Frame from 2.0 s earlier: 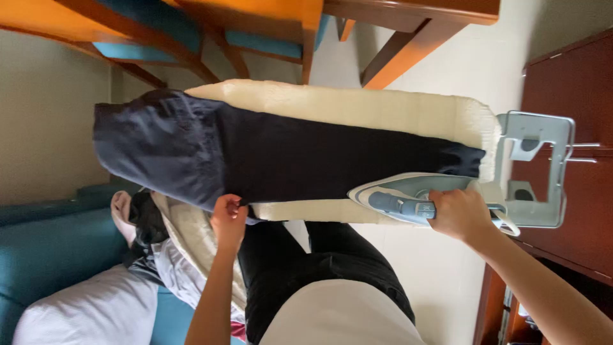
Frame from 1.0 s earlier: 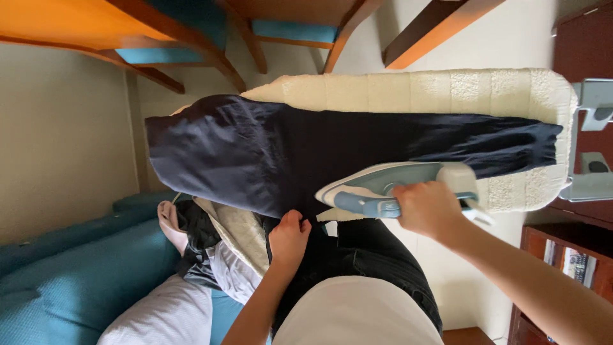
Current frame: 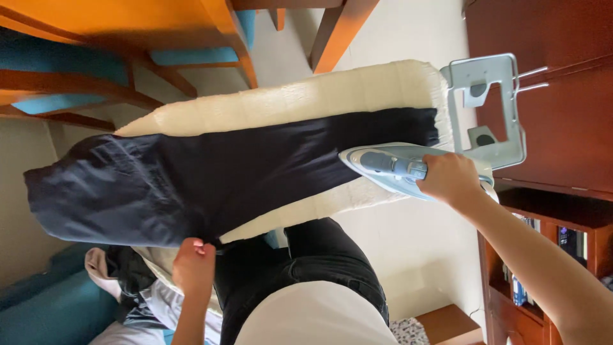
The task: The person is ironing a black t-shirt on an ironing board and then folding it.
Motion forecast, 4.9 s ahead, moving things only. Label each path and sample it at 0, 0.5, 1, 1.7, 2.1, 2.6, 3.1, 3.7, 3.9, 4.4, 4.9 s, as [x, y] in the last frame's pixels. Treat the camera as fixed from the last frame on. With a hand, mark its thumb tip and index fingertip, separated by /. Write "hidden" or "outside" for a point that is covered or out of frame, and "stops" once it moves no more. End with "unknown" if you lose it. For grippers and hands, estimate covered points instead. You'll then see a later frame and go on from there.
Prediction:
blue and white steam iron: [410, 171] [477, 168] [456, 161] [451, 205] [448, 196] [474, 184] [442, 167] [477, 150] [474, 149] [330, 140] [251, 154]
dark navy jogger pants: [235, 177] [232, 182] [227, 173] [273, 143] [326, 166] [282, 139] [265, 148] [257, 144] [275, 137] [275, 137] [302, 144]
left hand: [206, 245]/[200, 244] [209, 248]/[201, 244] [272, 179]/[253, 149] [418, 118]/[418, 108] [411, 120]/[410, 114] [351, 107]/[353, 100] [327, 125]/[322, 119] [306, 124]/[301, 111] [334, 152]/[322, 113] [320, 169]/[303, 136] [246, 178]/[231, 162]
right hand: [425, 179]/[426, 170] [487, 172]/[495, 166] [467, 165]/[469, 162] [451, 216]/[457, 209] [444, 203]/[448, 206] [478, 186]/[478, 193] [447, 165]/[453, 169] [485, 147]/[488, 158] [473, 151]/[480, 159] [328, 146]/[302, 154] [423, 107]/[436, 109]

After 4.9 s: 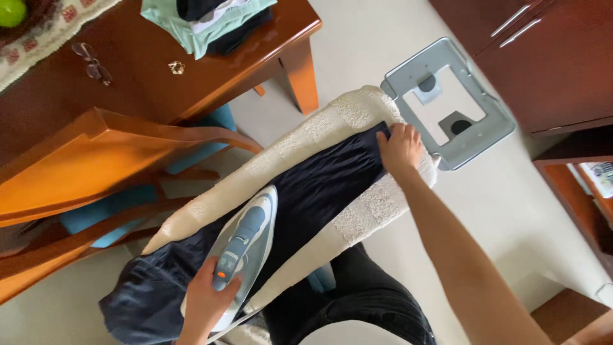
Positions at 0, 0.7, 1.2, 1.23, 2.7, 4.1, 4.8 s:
blue and white steam iron: [238, 251] [239, 248] [275, 202] [280, 200] [235, 241] [242, 238] [251, 268]
dark navy jogger pants: [283, 216] [290, 220] [300, 233] [302, 234] [287, 232] [290, 228] [253, 226]
left hand: [239, 275]/[224, 265] [240, 255]/[225, 252] [274, 213]/[259, 208] [277, 211]/[263, 206] [235, 254]/[218, 243] [240, 249]/[225, 241] [251, 280]/[235, 277]
right hand: [380, 131]/[394, 126] [380, 138]/[394, 137] [379, 147]/[389, 143] [379, 148]/[389, 145] [382, 142]/[388, 140] [375, 148]/[384, 142] [374, 149]/[378, 142]

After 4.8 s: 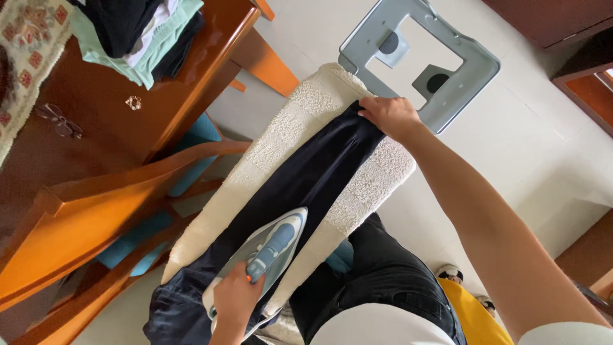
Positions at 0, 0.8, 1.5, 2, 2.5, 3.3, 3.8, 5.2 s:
blue and white steam iron: [261, 261] [298, 194] [337, 175] [378, 161] [326, 149] [311, 158] [287, 162] [160, 279]
dark navy jogger pants: [259, 216] [291, 246] [255, 243] [255, 243] [255, 243] [255, 243] [255, 238] [242, 266]
left hand: [262, 272]/[247, 271] [304, 202]/[287, 203] [368, 166]/[354, 174] [399, 238]/[404, 227] [283, 288]/[258, 272] [157, 305]/[143, 289] [144, 305]/[143, 300] [133, 303]/[139, 303]
right hand: [360, 113]/[364, 103] [363, 115]/[367, 107] [405, 170]/[384, 184] [402, 157]/[400, 156] [342, 159]/[341, 148] [316, 164]/[311, 146] [297, 173]/[292, 153] [166, 291]/[169, 278]

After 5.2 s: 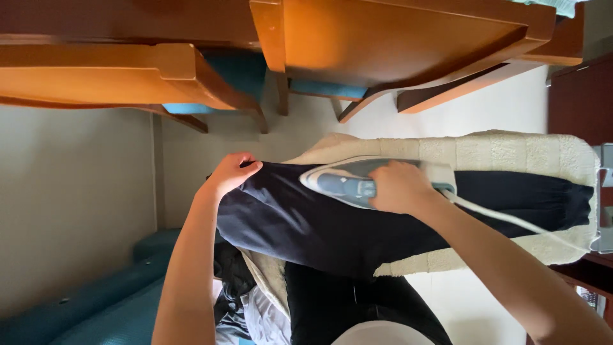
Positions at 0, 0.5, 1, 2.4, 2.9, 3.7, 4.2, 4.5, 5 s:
blue and white steam iron: [374, 182] [372, 186] [417, 219] [350, 201] [359, 196] [424, 245] [384, 233] [378, 212] [379, 210]
dark navy jogger pants: [378, 230] [380, 229] [371, 241] [416, 206] [423, 203] [415, 212] stops
left hand: [260, 164]/[256, 168] [255, 159]/[253, 161] [256, 159]/[252, 157] [254, 157]/[250, 154] [254, 149]/[248, 147] [426, 253]/[419, 248] [390, 245]/[371, 232] [379, 221]/[363, 212] [385, 223]/[374, 204]
right hand: [376, 199]/[378, 189] [374, 200]/[373, 190] [423, 238]/[419, 229] [343, 211]/[346, 204] [356, 197]/[360, 190] [463, 276]/[443, 259] [485, 258]/[469, 256] [463, 244]/[458, 247] [459, 255]/[454, 259]

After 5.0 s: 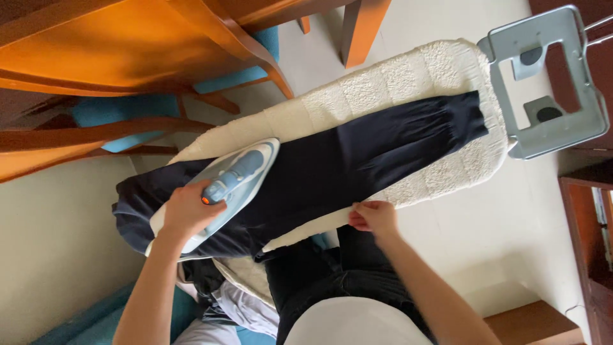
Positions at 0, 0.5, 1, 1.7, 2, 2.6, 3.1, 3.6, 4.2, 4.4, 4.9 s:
blue and white steam iron: [218, 192] [230, 201] [240, 206] [358, 165] [404, 171] [380, 160] [368, 154] [344, 154] [352, 165] [349, 177] [315, 199]
dark navy jogger pants: [297, 180] [309, 177] [319, 165] [223, 193] [223, 193] [260, 173] [268, 179] [263, 179] [251, 198] [250, 203] [245, 203]
left hand: [224, 203]/[216, 188] [236, 220]/[230, 207] [247, 226]/[242, 210] [350, 200]/[347, 203] [281, 138]/[277, 131] [275, 127]/[280, 121] [276, 128]/[277, 124] [269, 242]/[277, 239] [248, 242]/[249, 250] [242, 248]/[242, 254] [238, 252]/[230, 257]
right hand: [357, 201]/[356, 206] [461, 109]/[492, 102] [473, 99]/[489, 99] [368, 217]/[356, 185] [404, 195]/[417, 179] [384, 180]/[377, 168] [369, 170]/[368, 165] [343, 168]/[341, 156] [363, 171]/[355, 148] [358, 189]/[348, 177] [319, 209]/[317, 201]

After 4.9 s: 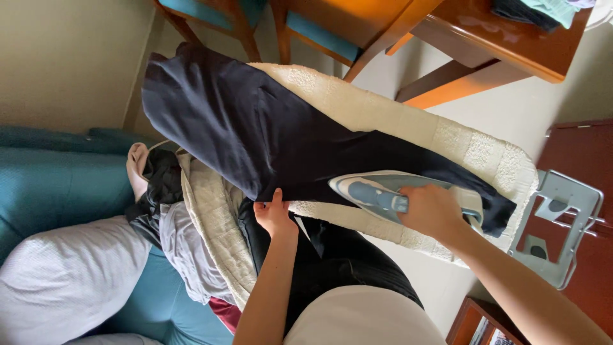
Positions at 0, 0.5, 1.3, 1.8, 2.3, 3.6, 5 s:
blue and white steam iron: [404, 198] [357, 191] [482, 248] [515, 240] [481, 219] [445, 191] [379, 157]
dark navy jogger pants: [311, 155] [316, 144] [336, 154] [355, 159] [359, 160] [344, 159] [392, 163]
left hand: [278, 191]/[266, 190] [264, 190]/[267, 198] [275, 187]/[274, 195] [347, 120]/[359, 100] [349, 112]/[343, 99] [330, 94]/[341, 88] [377, 173]/[365, 156]
right hand: [403, 209]/[402, 201] [352, 203]/[355, 191] [480, 258]/[483, 241] [510, 259]/[520, 245] [476, 227]/[479, 220] [443, 205]/[436, 195] [546, 207]/[552, 217]

